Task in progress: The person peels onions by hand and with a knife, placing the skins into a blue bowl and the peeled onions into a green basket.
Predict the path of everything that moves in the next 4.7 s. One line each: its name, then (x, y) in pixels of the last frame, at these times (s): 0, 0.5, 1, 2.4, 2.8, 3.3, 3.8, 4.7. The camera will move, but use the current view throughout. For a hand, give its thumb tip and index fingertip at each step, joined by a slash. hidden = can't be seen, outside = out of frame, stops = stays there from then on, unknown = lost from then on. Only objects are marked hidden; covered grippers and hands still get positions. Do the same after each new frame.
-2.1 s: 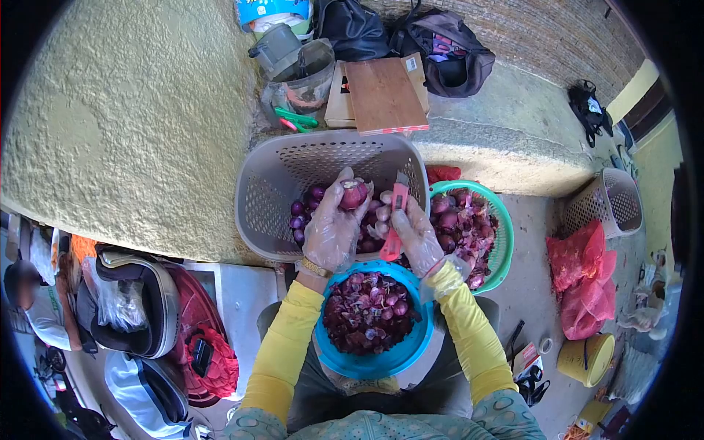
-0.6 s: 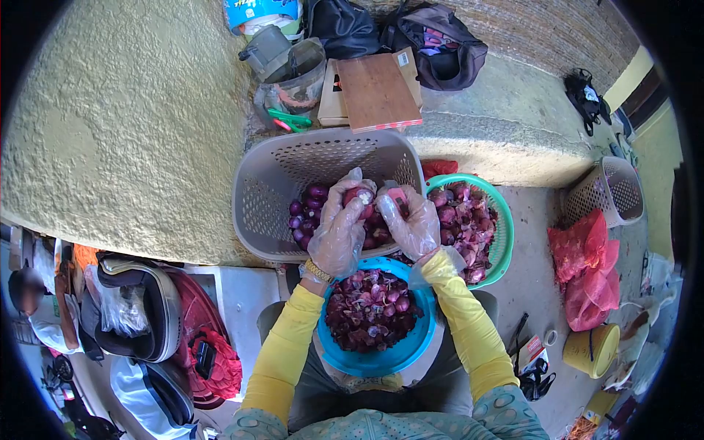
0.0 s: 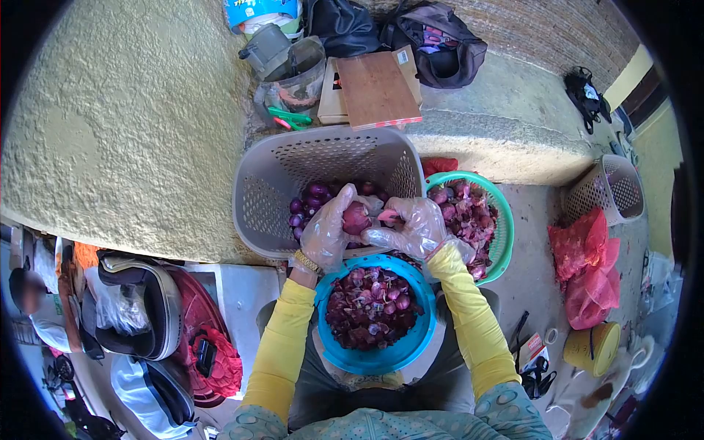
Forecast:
pink utility knife: (391, 216) (382, 224) (379, 232) (385, 229) (380, 239) (375, 259) (376, 254) (383, 229)
left hand: (342, 185)/(372, 202) (346, 189)/(369, 213) (342, 185)/(362, 203) (351, 194)/(365, 211) (350, 194)/(363, 206) (336, 185)/(356, 197) (336, 186)/(360, 205) (352, 191)/(371, 209)
right hand: (368, 236)/(390, 220) (364, 239)/(364, 214) (363, 242)/(376, 235) (367, 238)/(381, 236) (365, 252)/(378, 242) (362, 274)/(371, 258) (364, 286)/(379, 259) (367, 238)/(378, 233)

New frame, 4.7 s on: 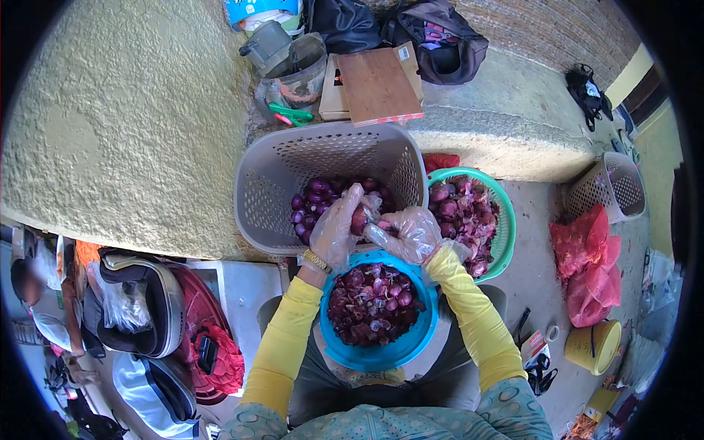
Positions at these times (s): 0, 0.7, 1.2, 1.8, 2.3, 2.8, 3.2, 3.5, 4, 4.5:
pink utility knife: (385, 224) (386, 219) (385, 219) (386, 225) (376, 251) (389, 213) (388, 215) (384, 217) (382, 230) (370, 268)
left hand: (354, 186)/(373, 205) (348, 189)/(366, 205) (349, 189)/(370, 206) (352, 189)/(368, 205) (337, 182)/(358, 199) (348, 187)/(367, 190) (351, 189)/(370, 189) (346, 187)/(367, 190) (351, 192)/(369, 199) (332, 183)/(349, 188)
right hand: (369, 234)/(380, 229) (366, 238)/(381, 226) (369, 232)/(390, 226) (370, 233)/(381, 228) (363, 267)/(379, 253) (367, 232)/(386, 222) (367, 230)/(388, 220) (366, 225)/(381, 223) (367, 241)/(383, 229) (362, 288)/(374, 268)

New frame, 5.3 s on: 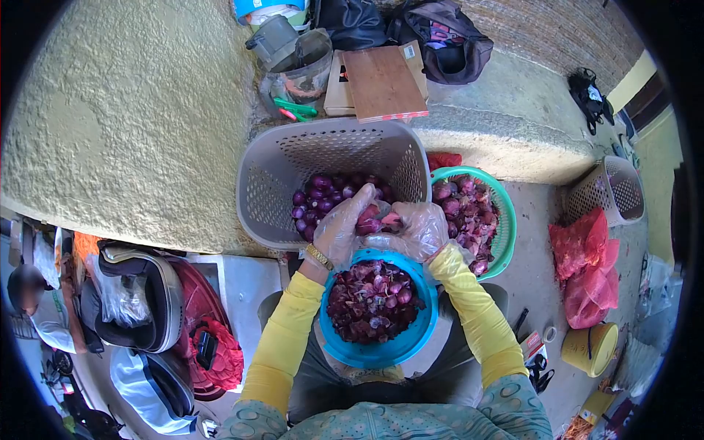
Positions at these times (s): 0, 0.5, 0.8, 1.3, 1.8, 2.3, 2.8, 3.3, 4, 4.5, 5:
pink utility knife: (392, 219) (388, 226) (388, 230) (390, 233) (382, 248) (385, 249) (370, 280) (377, 252) (394, 216) stops
red onion: (368, 218) (369, 217) (372, 221) (373, 218) (365, 215) (371, 206) (360, 202) (362, 206) (369, 213) stops
left hand: (364, 187)/(382, 199) (365, 191)/(381, 205) (366, 190)/(383, 209) (372, 199)/(386, 196) (354, 184)/(374, 200) (366, 194)/(379, 188) (352, 184)/(366, 181) (353, 183)/(373, 186) (364, 191)/(385, 199) (367, 191)/(387, 197) (365, 191)/(383, 190)
right hand: (371, 244)/(390, 222) (371, 241)/(388, 226) (373, 245)/(390, 231) (375, 247)/(391, 236) (369, 267)/(389, 248) (373, 265)/(391, 250) (359, 300)/(375, 280) (366, 288)/(382, 264) (371, 237)/(391, 220) (372, 235)/(393, 222) (375, 229)/(385, 223)

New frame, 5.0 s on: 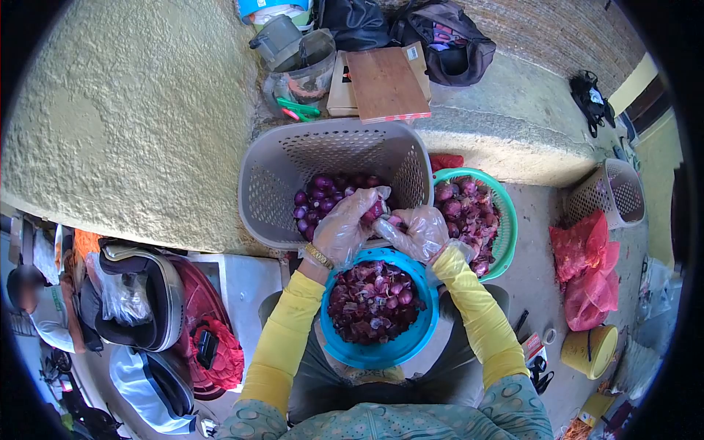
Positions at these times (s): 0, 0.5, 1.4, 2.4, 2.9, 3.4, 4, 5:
pink utility knife: (394, 221) (375, 267) (396, 221) (381, 252) (373, 282) (400, 215) (392, 226) (374, 273)
red onion: (372, 212) (360, 204) (374, 212) (369, 212) (362, 209) (370, 217) (368, 219) (365, 198)
left hand: (368, 191)/(386, 191) (350, 181)/(366, 184) (370, 190)/(389, 198) (365, 188)/(379, 195) (354, 179)/(373, 191) (367, 192)/(384, 196) (367, 191)/(384, 198) (380, 206)/(372, 178)
right hand: (378, 230)/(388, 224) (368, 282)/(379, 267) (375, 242)/(391, 216) (367, 268)/(387, 253) (363, 310)/(382, 284) (377, 241)/(401, 220) (375, 239)/(391, 225) (371, 299)/(374, 274)

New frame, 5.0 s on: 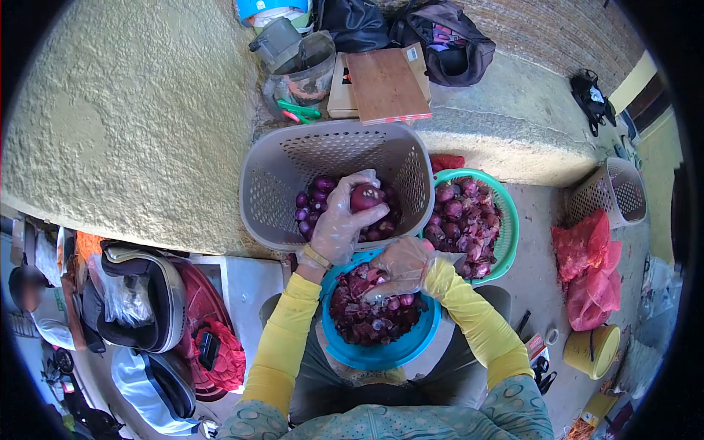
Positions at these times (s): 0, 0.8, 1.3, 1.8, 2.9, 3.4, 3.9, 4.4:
pink utility knife: (375, 274) (381, 267) (383, 269) (398, 263) hidden hidden (426, 280) (409, 319)
red onion: hidden hidden hidden hidden hidden (455, 216) (391, 289) (366, 326)
left hand: (380, 208)/(372, 180) (378, 204)/(366, 170) (352, 180)/(361, 166) (330, 179)/(348, 177) (331, 181)/(342, 178) (351, 192)/(358, 185) (401, 314)/(398, 270) (373, 337)/(366, 306)
right hand: (371, 301)/(375, 275) (376, 292)/(385, 268) (377, 295)/(387, 270) (392, 281)/(400, 261) (431, 249)/(438, 223) (446, 230)/(464, 207) (399, 293)/(397, 283) (389, 320)/(385, 324)

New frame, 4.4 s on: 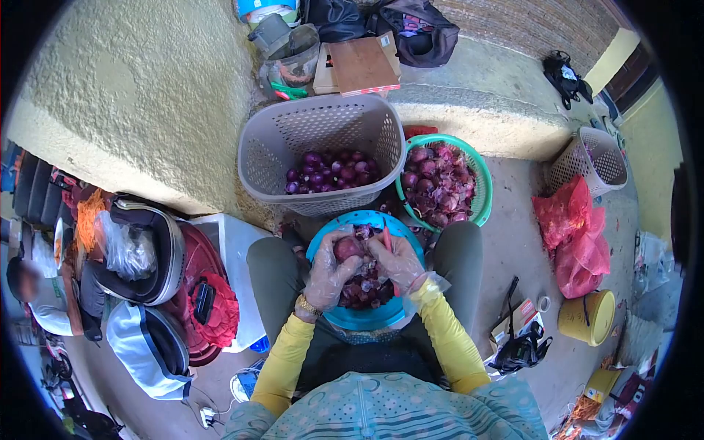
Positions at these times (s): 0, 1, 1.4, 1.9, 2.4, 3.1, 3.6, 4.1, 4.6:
pink utility knife: (387, 240) (392, 282) (390, 262) (377, 257) (371, 251) (370, 249) (370, 250) (370, 250) (385, 258)
red onion: (349, 250) (341, 234) (342, 230) (344, 235) (348, 235) (350, 234) (352, 235) (346, 231) (332, 228)
left hand: (356, 260)/(348, 231) (357, 245)/(338, 216) (357, 240)/(338, 212) (362, 245)/(341, 214) (363, 240)/(343, 214) (364, 238)/(346, 216) (366, 240)/(347, 218) (362, 230)/(341, 216) (332, 221)/(332, 214)
right hand: (369, 240)/(366, 248) (391, 285)/(389, 255) (393, 280)/(397, 246) (380, 279)/(387, 246) (371, 273)/(379, 239) (372, 277)/(381, 244) (370, 277)/(380, 244) (370, 277)/(379, 243) (388, 275)/(394, 246)

